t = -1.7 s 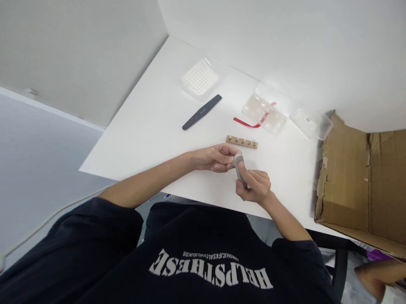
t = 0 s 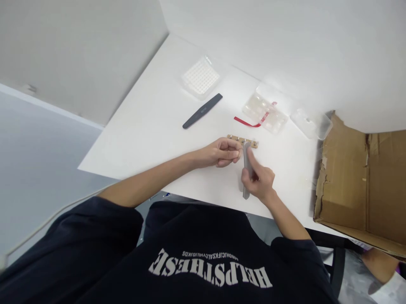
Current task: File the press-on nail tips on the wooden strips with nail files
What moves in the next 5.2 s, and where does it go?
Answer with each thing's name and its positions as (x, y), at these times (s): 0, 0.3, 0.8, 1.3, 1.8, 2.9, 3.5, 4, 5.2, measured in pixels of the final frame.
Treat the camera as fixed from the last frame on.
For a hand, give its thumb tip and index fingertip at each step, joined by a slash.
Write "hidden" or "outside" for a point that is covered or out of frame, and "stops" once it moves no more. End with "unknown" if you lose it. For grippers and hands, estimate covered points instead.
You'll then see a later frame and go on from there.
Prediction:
grey nail buffer file: (247, 169) (251, 166) (245, 165) (245, 168) (246, 170) (244, 171) (259, 162) (245, 170) (244, 171)
left hand: (243, 156)/(235, 162) (246, 159)/(240, 158) (247, 157)/(242, 160) (247, 157)/(240, 158) (248, 163)/(240, 165) (247, 158)/(241, 159) (248, 158)/(243, 160) (246, 153)/(241, 154) (246, 151)/(242, 154)
right hand: (246, 168)/(247, 148) (252, 163)/(257, 141) (245, 164)/(249, 143) (245, 166)/(248, 145) (245, 168)/(249, 146) (244, 169)/(251, 149) (263, 157)/(269, 136) (244, 168)/(250, 147) (244, 169)/(250, 151)

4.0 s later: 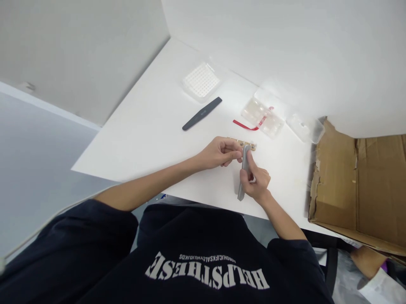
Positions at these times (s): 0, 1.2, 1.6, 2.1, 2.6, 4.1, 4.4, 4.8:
grey nail buffer file: (244, 171) (243, 173) (243, 172) (244, 171) (245, 170) (254, 163) (258, 161) (258, 165)
left hand: (246, 155)/(240, 156) (246, 153)/(241, 156) (246, 156)/(240, 158) (247, 157)/(241, 158) (241, 157)/(239, 160) (245, 161)/(238, 165) (245, 163)/(240, 162) (246, 166)/(251, 163)
right hand: (243, 170)/(250, 150) (244, 171)/(250, 154) (243, 171)/(245, 152) (245, 169)/(247, 151) (246, 167)/(249, 149) (238, 166)/(240, 157) (241, 163)/(243, 157) (242, 163)/(244, 167)

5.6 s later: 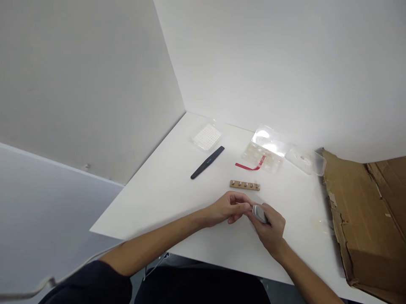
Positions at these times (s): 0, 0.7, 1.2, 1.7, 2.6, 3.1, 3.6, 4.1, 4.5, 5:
grey nail buffer file: (260, 215) (262, 219) (266, 209) (266, 204) (261, 207) (265, 203) (262, 204) stops
small press-on nail tip: (250, 208) (247, 215) (248, 210) (252, 200) (250, 200) (247, 188) stops
left hand: (251, 205)/(255, 210) (248, 213)/(249, 225) (250, 211)/(248, 223) (250, 204)/(252, 191) (248, 202)/(248, 199) (250, 194)/(248, 185) stops
right hand: (248, 209)/(249, 208) (242, 225)/(245, 225) (246, 218)/(246, 211) (250, 202)/(249, 199) (250, 201)/(247, 200) (269, 189)/(251, 189) (264, 192)/(248, 191) stops

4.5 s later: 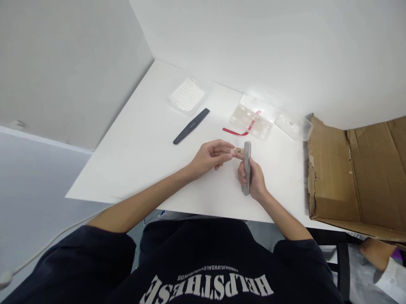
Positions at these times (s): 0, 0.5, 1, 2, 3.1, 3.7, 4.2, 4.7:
grey nail buffer file: (247, 167) (247, 167) (247, 167) (247, 167) (246, 167) (246, 168) (245, 156) (237, 160)
right hand: (249, 156)/(234, 156) (249, 155)/(234, 156) (249, 156)/(234, 156) (249, 156)/(234, 156) (249, 156)/(233, 156) (249, 156)/(233, 157) (244, 165)/(248, 146) (238, 170)/(235, 153)

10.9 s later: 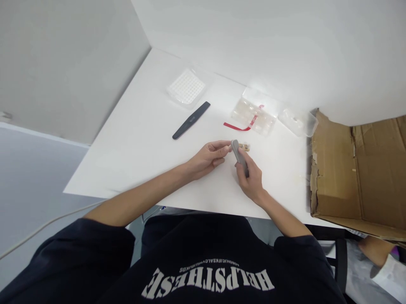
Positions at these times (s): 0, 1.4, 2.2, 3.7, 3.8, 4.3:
grey nail buffer file: (240, 158) (240, 156) (240, 155) (246, 152) (251, 150) (238, 155)
small press-on nail tip: (230, 149) (232, 150) hidden (235, 157) (234, 156) hidden
left hand: (232, 147)/(236, 146) (234, 152)/(235, 144) (235, 151)/(236, 147) (238, 154)/(235, 158) stops
right hand: (239, 166)/(238, 149) (239, 165)/(240, 145) (240, 164)/(238, 147) (246, 163)/(251, 143) (249, 163)/(256, 143) (240, 165)/(237, 150)

